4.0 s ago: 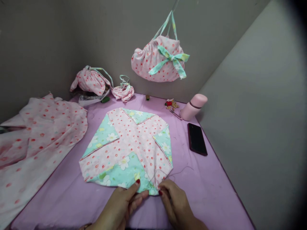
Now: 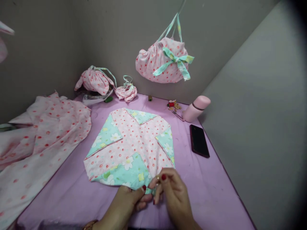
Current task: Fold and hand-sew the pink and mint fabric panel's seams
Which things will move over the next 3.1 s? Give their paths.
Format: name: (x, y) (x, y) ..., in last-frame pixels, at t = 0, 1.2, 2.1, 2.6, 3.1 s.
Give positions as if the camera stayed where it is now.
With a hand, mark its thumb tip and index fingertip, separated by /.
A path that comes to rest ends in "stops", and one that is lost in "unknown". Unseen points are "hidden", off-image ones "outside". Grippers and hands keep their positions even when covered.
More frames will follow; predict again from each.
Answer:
sewing needle with thread: (157, 180) (148, 188) stops
left hand: (151, 185)/(150, 190) (147, 182)/(145, 182) (147, 181)/(145, 181) (149, 181)/(146, 186) (148, 183)/(144, 188)
right hand: (161, 175)/(157, 178) (153, 188)/(145, 192) (152, 189)/(151, 196) (151, 187)/(147, 193) (150, 187)/(147, 193)

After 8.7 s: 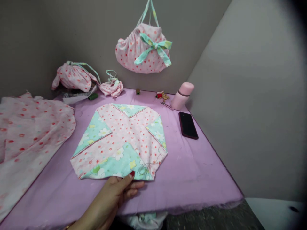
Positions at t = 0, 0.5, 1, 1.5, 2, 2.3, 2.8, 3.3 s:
pink and mint fabric panel: (123, 142) (122, 141) (122, 142) (121, 140) (121, 141) (123, 141) (129, 143) hidden
sewing needle with thread: hidden hidden (141, 191) (136, 172) (132, 174) (131, 176) (131, 177) (197, 148)
left hand: (137, 174)/(138, 178) (137, 174)/(138, 179) (140, 174)/(140, 179) (139, 172)/(143, 174) (142, 171)/(140, 183) (142, 172)/(141, 186) (141, 183)/(138, 184) unknown

